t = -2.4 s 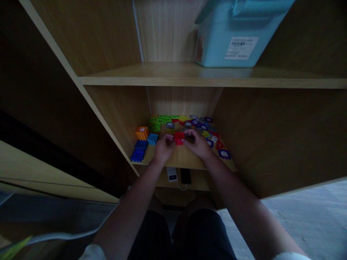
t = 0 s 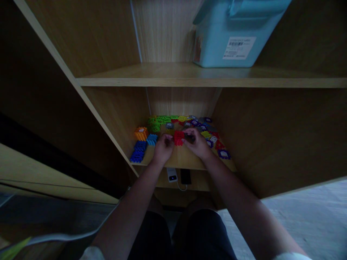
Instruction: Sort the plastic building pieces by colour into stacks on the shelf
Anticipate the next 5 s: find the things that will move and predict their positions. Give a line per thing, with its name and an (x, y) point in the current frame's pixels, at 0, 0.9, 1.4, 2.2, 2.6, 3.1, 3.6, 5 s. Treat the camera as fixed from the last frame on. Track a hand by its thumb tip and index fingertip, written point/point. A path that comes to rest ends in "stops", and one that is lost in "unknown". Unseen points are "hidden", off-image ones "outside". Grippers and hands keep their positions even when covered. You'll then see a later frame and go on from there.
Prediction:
right hand: (183, 140)/(185, 132) (186, 136)/(187, 132) (191, 132)/(188, 137) (189, 133)/(187, 139) (189, 134)/(187, 139) (187, 134)/(186, 140) (187, 134)/(187, 140) (187, 136)/(188, 134)

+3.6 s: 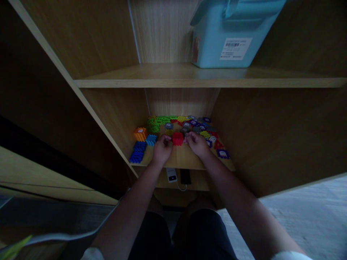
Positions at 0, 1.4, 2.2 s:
right hand: (186, 134)/(186, 140) (186, 136)/(186, 134) (183, 140)/(184, 132)

